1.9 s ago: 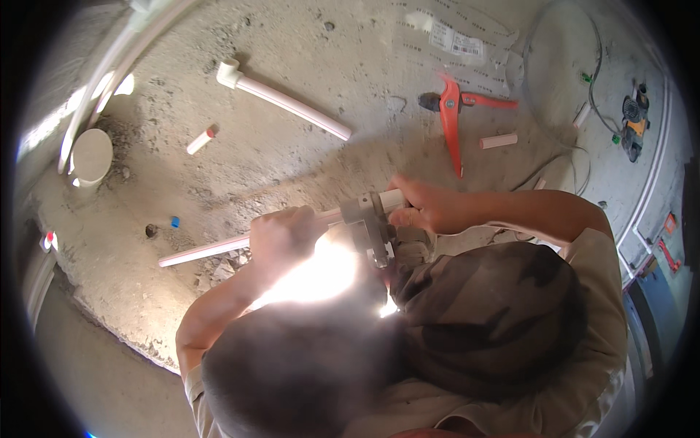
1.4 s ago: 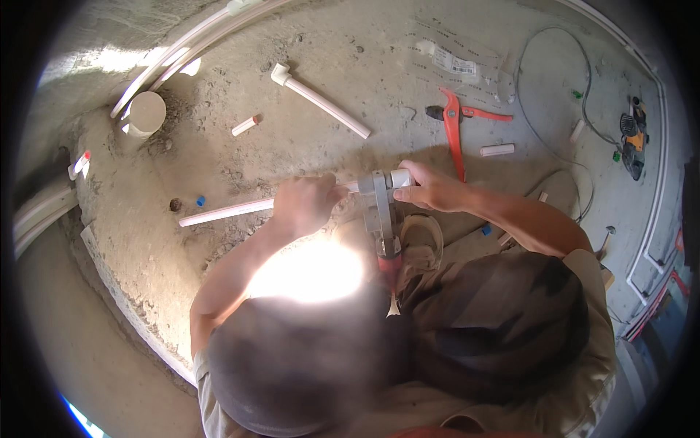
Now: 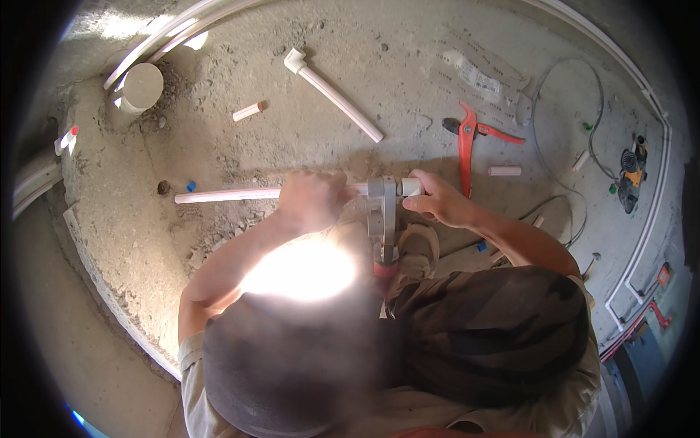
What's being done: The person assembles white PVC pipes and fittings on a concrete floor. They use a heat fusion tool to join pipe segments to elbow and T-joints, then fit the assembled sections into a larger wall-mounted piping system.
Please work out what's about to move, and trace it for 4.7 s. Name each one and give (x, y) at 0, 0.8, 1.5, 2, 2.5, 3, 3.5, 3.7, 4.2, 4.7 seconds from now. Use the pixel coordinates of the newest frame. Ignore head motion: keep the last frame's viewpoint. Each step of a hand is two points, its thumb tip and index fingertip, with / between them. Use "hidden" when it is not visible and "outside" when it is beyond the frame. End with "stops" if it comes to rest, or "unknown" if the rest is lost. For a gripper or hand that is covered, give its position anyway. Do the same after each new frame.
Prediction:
long white pipe with red stripe: (273, 194) (274, 192) (253, 210) (270, 212) (301, 221) (294, 227) (291, 226) (293, 228) (291, 231) (140, 81)
white elbow fitting: (412, 187) (412, 188) (407, 185) (454, 175) (439, 211) (436, 217) (438, 222) (439, 223) (443, 224) (485, 205)
left hand: (355, 194)/(334, 195) (353, 196)/(333, 192) (307, 199)/(297, 197) (338, 208)/(330, 193) (374, 220)/(362, 203) (373, 228)/(362, 208) (380, 230)/(371, 215) stops
right hand: (404, 204)/(407, 195) (406, 187)/(408, 196) (406, 184)/(404, 195) (447, 168)/(436, 174) (451, 203)/(421, 207) (437, 218)/(418, 218) (435, 224)/(424, 223) (435, 224)/(423, 224) (438, 229)/(428, 225) (501, 231)/(452, 174)

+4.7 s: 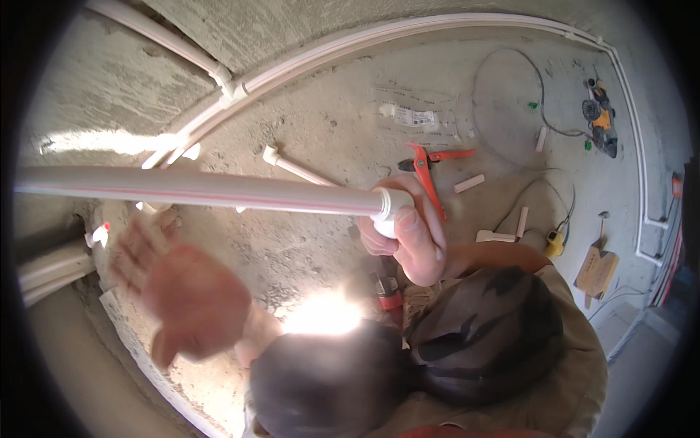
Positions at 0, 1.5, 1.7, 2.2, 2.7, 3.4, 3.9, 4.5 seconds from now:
long white pipe with red stripe: (180, 187) (211, 211) (201, 233) (213, 321) (230, 284) (277, 230) (240, 304) (198, 292)
white elbow fitting: (394, 209) (382, 237) (383, 246) (377, 285) (378, 274) (377, 286) (376, 287) (377, 278)
left hand: (147, 348)/(107, 244) (171, 176)/(210, 226) (153, 206)/(199, 253) (186, 399)/(211, 345) (189, 297)/(237, 302) (248, 200)/(290, 256) (264, 339)/(292, 325) (254, 331)/(276, 328)
right hand: (408, 221)/(367, 199) (367, 259)/(361, 231) (366, 272)/(364, 236) (350, 316)/(357, 291) (342, 300)/(356, 284) (350, 312)/(364, 309) (350, 310)/(353, 297) (352, 307)/(364, 295)

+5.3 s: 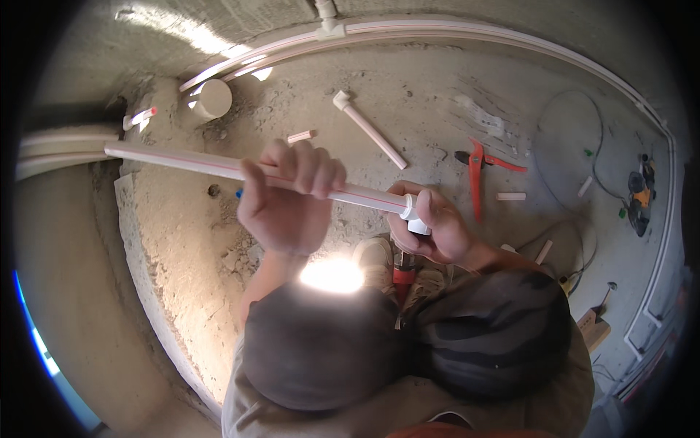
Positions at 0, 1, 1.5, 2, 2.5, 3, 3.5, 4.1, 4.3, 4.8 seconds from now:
long white pipe with red stripe: (262, 175) (234, 213) (153, 248) (85, 252) (129, 324) (125, 322) (128, 344) (130, 257) (189, 186) (214, 180)
white elbow fitting: (416, 212) (406, 204) (310, 171) (243, 158) (212, 239) (201, 224) (179, 301) (178, 187) (208, 99) (201, 107)
left hand: (240, 152)/(279, 182) (231, 182)/(266, 209) (145, 235)/(192, 210) (53, 266)/(78, 245) (98, 375)/(127, 351) (99, 356)/(128, 345) (117, 380)/(134, 372) (154, 282)/(165, 245) (225, 244)/(194, 214) (231, 234)/(230, 234)
right hand: (418, 199)/(384, 217) (426, 160)/(398, 194) (317, 198)/(279, 168) (236, 206)/(223, 173) (211, 252)/(197, 237) (199, 249)/(183, 223) (193, 318)/(144, 280) (177, 221)/(167, 187) (192, 111)/(211, 114) (222, 155)/(233, 156)

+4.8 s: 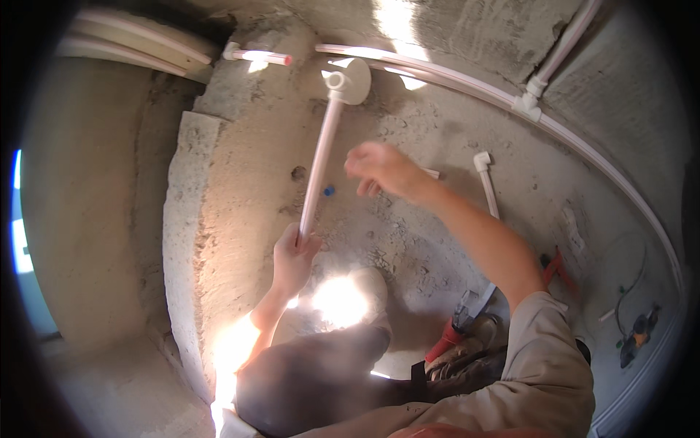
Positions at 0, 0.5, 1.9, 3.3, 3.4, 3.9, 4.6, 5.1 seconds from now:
long white pipe with red stripe: (318, 172) (297, 183) (293, 211) (445, 179) (418, 173) (312, 209) (569, 273) (496, 207)
white elbow fitting: (337, 83) (295, 100) (274, 140) outside outside (261, 120) (385, 11) outside
short red-tipped white pipe with elbow: (260, 56) (260, 56) (228, 85) (320, 168) (284, 180) (268, 192) (455, 194) (452, 190)
left hand: (316, 240)/(312, 238) (313, 247)/(306, 242) (314, 261)/(316, 256) (274, 154)/(289, 142) (253, 136)/(269, 124) (229, 152)/(246, 128) (466, 172)/(484, 160) (467, 169)/(471, 166)
right hand: (354, 160)/(356, 161) (354, 112)/(361, 106) (271, 91)/(273, 101) (404, 227)/(391, 227) (376, 227)/(365, 229) (308, 238)/(304, 229) (565, 267)/(578, 234) (497, 197)/(498, 148)

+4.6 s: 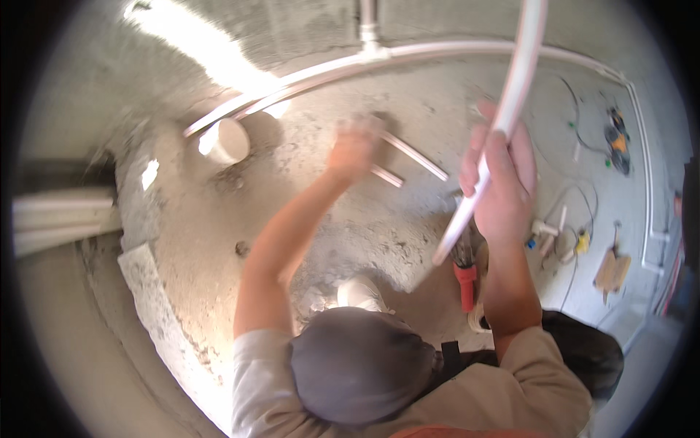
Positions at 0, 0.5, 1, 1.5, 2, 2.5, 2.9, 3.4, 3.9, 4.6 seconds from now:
long white pipe with red stripe: (500, 137) (385, 137) (283, 192) (251, 218) (205, 230) (194, 231) (182, 238) stops
white elbow fitting: (198, 63) outside (181, 80) (177, 122) (165, 123) (170, 124) (158, 126) (151, 124) stops
short red-tipped white pipe with elbow: (372, 168) (377, 159) (133, 231) (144, 221) (147, 228) stops
left hand: (368, 144)/(376, 124) (367, 140)/(368, 137) (114, 244)/(114, 227) (121, 236)/(113, 225) (121, 244)/(113, 234) stops
right hand: (490, 134)/(481, 104) (373, 125)/(355, 95) (265, 194)/(260, 181) (225, 196)/(224, 191) (189, 197)/(189, 189) (181, 197)/(179, 192) (168, 199)/(169, 194) (168, 200)/(167, 196) (169, 198)/(169, 190) (164, 203)/(164, 195)

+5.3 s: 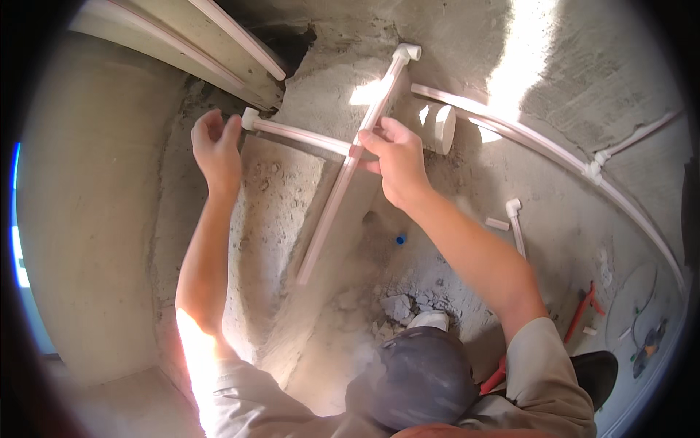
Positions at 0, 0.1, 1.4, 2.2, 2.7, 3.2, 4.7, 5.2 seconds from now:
long white pipe with red stripe: (347, 172) (347, 172) (352, 157) (352, 163) (353, 159) (354, 162) (356, 155) (357, 148)
left hand: (230, 113)/(221, 105) (251, 137)/(241, 125) (324, 231)/(338, 194) (331, 221)/(338, 194) (339, 209)/(335, 196) (341, 205)/(338, 197) (326, 222)/(338, 198) (331, 214)/(335, 204)
right hand: (362, 132)/(358, 127) (361, 132)/(359, 127) (380, 122)/(382, 114) (333, 159)/(327, 143) (341, 157)/(326, 140) (345, 154)/(333, 134) (355, 144)/(374, 125) (352, 144)/(375, 125)

